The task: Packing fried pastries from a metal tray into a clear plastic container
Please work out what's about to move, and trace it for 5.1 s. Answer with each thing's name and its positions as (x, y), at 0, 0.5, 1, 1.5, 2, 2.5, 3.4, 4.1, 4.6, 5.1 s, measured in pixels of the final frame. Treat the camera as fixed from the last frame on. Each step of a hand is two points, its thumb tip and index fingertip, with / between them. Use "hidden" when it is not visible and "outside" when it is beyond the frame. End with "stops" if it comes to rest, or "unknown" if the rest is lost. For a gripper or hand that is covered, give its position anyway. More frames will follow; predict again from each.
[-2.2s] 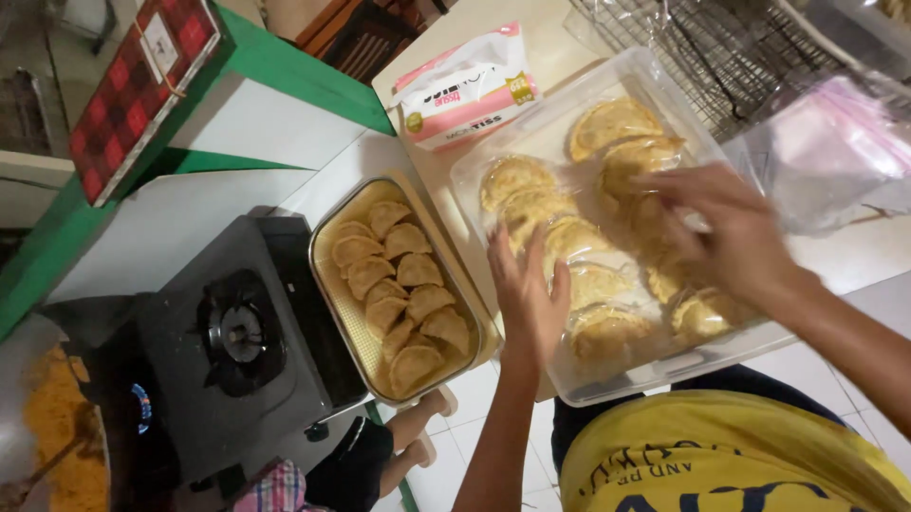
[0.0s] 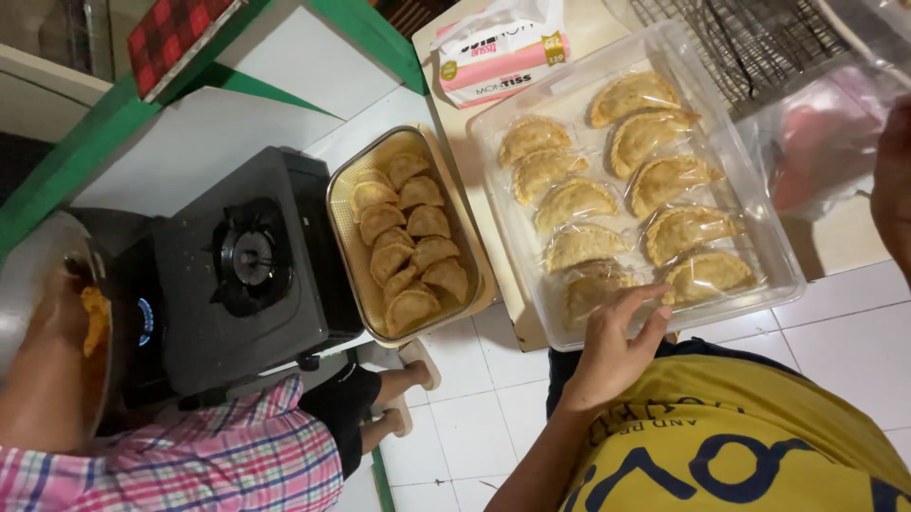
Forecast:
small clear plastic bag: hidden (665, 276) (598, 264) (542, 277) (519, 271) (509, 272) (489, 298) (475, 304) (475, 315) (462, 321)
left hand: (666, 314)/(666, 287) (567, 276)/(650, 260) (560, 282)/(568, 250) (515, 297)/(517, 280) (501, 293)/(506, 271) (485, 287)/(488, 272) (495, 291)/(492, 289) (454, 311)/(459, 296) (435, 323)/(474, 304) (438, 325)/(451, 307)

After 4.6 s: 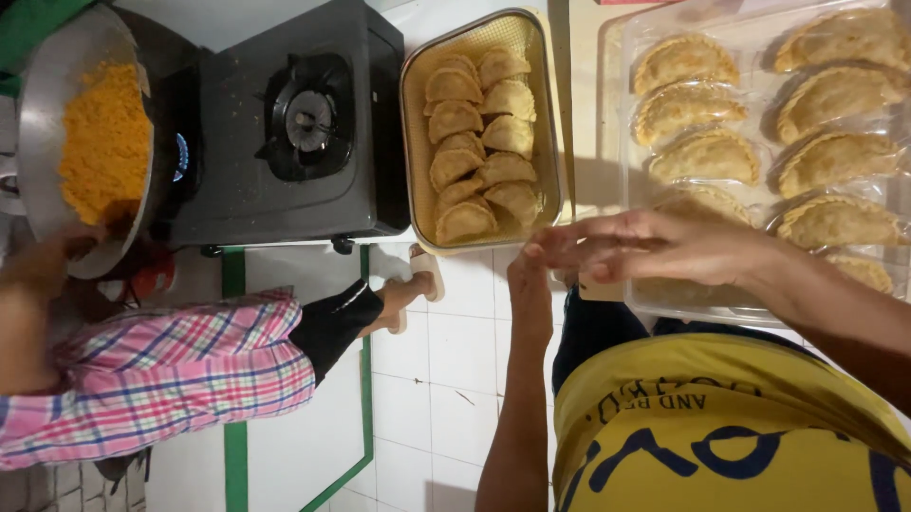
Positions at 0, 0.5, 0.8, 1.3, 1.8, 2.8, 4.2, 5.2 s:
half-moon fried pastry: (453, 87) (453, 87) (453, 87) (453, 87) (453, 87) (453, 87) (455, 98) (718, 225)
small clear plastic bag: (572, 252) (557, 254) (547, 271) (517, 262) (525, 249) (484, 257) (471, 247) (622, 219)
left hand: (528, 248)/(567, 239) (519, 250)/(537, 235) (520, 255)/(547, 236) (456, 254)/(482, 221) (486, 237)/(515, 237) (455, 251)/(467, 246) (438, 239)/(456, 238) (617, 201)/(640, 195)
right hand: (608, 277)/(567, 236) (570, 333)/(550, 301) (574, 356)/(536, 313) (560, 307)/(520, 246) (529, 262)/(500, 245) (461, 102)/(470, 67) (468, 103)/(463, 82) (758, 251)/(734, 211)

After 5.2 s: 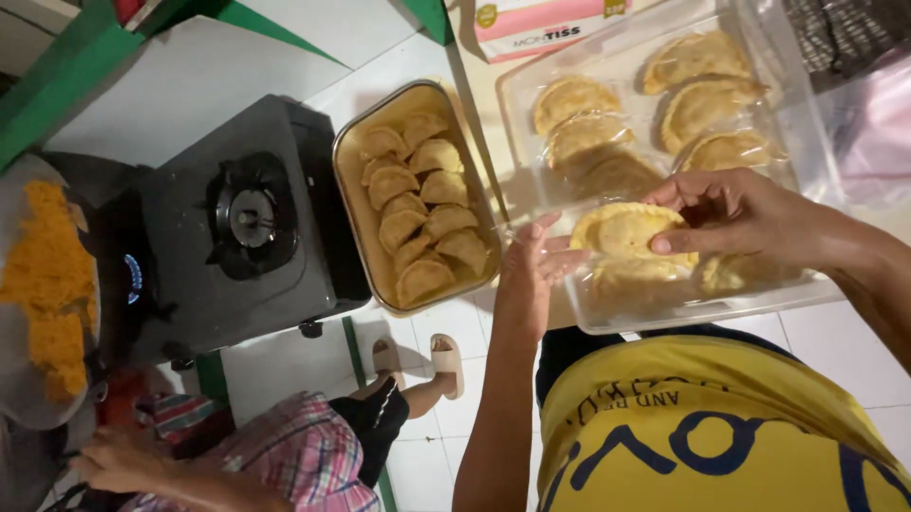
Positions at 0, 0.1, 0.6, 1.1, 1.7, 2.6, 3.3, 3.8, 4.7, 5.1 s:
half-moon fried pastry: (631, 232) (641, 234) (662, 270) (657, 281) (668, 288) (651, 298) (663, 301) (653, 309) (673, 307) (671, 296)
small clear plastic bag: (548, 245) (572, 254) (613, 277) (630, 283) (652, 281) (643, 285) (653, 287) (643, 287) (663, 295) (660, 288)
left hand: (535, 232)/(560, 218) (550, 277)/(572, 225) (568, 344)/(601, 265) (620, 289)/(647, 259) (602, 280)/(633, 244) (609, 285)/(627, 263) (613, 286)/(619, 265) (584, 299)/(600, 275) (636, 301)/(647, 267) (637, 290)/(647, 262)
right hand: (670, 248)/(644, 215) (674, 249)/(649, 216) (685, 276)/(660, 242) (685, 282)/(687, 260) (718, 262)/(685, 275) (689, 277)/(688, 276) (670, 302)/(685, 223) (682, 283)/(660, 267) (719, 286)/(702, 285) (708, 299)/(682, 265)

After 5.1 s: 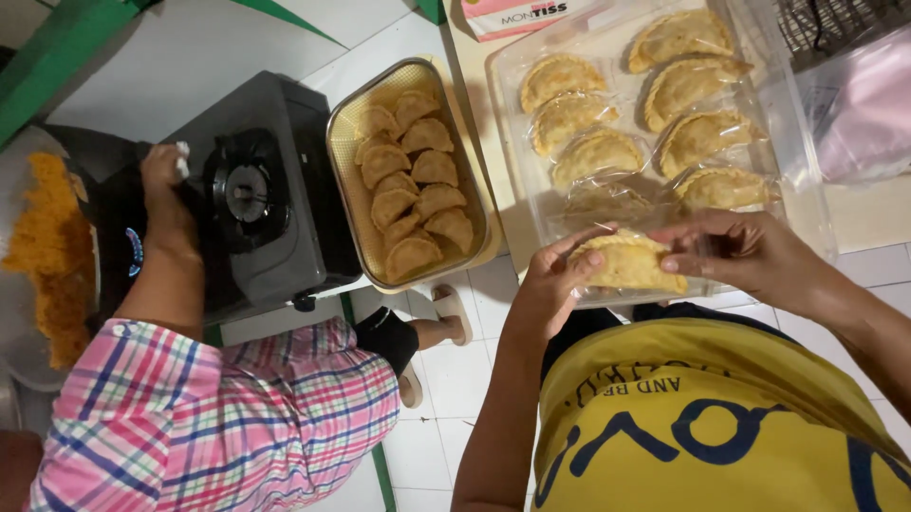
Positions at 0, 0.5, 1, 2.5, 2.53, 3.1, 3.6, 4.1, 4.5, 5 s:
half-moon fried pastry: (628, 263) (628, 268) (638, 257) (601, 255) (601, 254) (606, 253) (607, 258) (607, 256) (613, 255) (621, 259)
small clear plastic bag: (628, 260) (630, 259) (638, 257) (607, 255) (607, 254) (612, 253) (612, 257) (611, 256) (617, 255) (624, 259)
left hand: (603, 261)/(616, 235) (580, 279)/(609, 226) (595, 250)/(619, 236) (580, 260)/(604, 227) (583, 260)/(603, 233) (585, 261)/(584, 261) (599, 262)/(607, 241) (600, 260)/(603, 229) (607, 259)/(615, 238) (617, 261)/(621, 247)
right hand: (673, 272)/(651, 239) (674, 273)/(661, 263) (681, 268)/(667, 266) (653, 259)/(656, 257) (652, 260)/(655, 257) (660, 242)/(649, 232) (646, 238)/(646, 211) (660, 226)/(660, 188) (662, 214)/(651, 213) (653, 219)/(644, 216)

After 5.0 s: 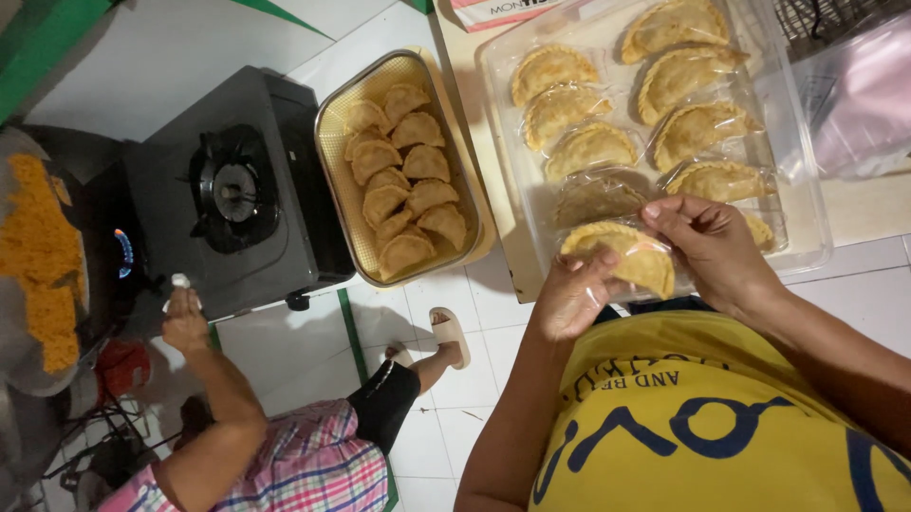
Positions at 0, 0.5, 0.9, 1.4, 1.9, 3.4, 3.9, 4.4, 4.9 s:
half-moon fried pastry: (619, 256) (623, 254) (620, 255) (590, 235) (584, 237) (609, 218) (609, 220) (618, 211) (613, 214)
small clear plastic bag: (622, 256) (625, 254) (623, 255) (597, 238) (589, 239) (612, 219) (613, 223) (619, 214) (616, 216)
left hand: (615, 258)/(618, 243) (612, 254)/(624, 236) (607, 255)/(613, 231) (575, 239)/(576, 230) (564, 241)/(562, 223) (611, 253)/(587, 190) (621, 258)/(593, 199) (618, 250)/(601, 189) (627, 254)/(614, 192)
right hand: (652, 215)/(643, 212) (635, 221)/(623, 216) (634, 220)/(625, 182) (670, 252)/(655, 229) (643, 250)/(629, 235) (637, 218)/(640, 211) (632, 217)/(634, 217) (640, 211)/(635, 204) (635, 206)/(628, 204)

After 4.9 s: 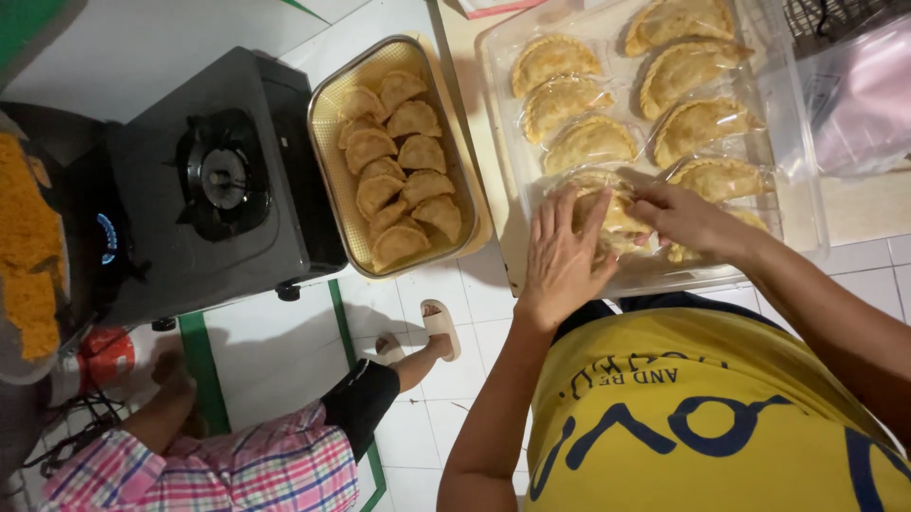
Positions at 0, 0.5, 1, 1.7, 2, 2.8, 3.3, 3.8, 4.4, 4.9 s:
half-moon fried pastry: (605, 212) (600, 216) (602, 217) (602, 237) (600, 240) (603, 231) stops
small clear plastic bag: (608, 213) (603, 216) (605, 217) (605, 235) stops
left hand: (617, 252)/(606, 189) (620, 244)/(606, 202) (623, 242)/(601, 186) (628, 259)/(608, 216) (619, 256)/(621, 210) (611, 245)/(600, 198) (619, 261)/(595, 217) (609, 275)/(593, 211) (607, 260)/(596, 205) (606, 257)/(591, 203)
right hand: (627, 205)/(620, 202) (618, 219)/(641, 232) (632, 219)/(636, 205) (638, 228)/(636, 223) (623, 242)/(615, 239) (626, 229)/(610, 216) (615, 240)/(608, 202) (606, 245)/(610, 245) (615, 232)/(627, 236) (637, 210)/(638, 186)

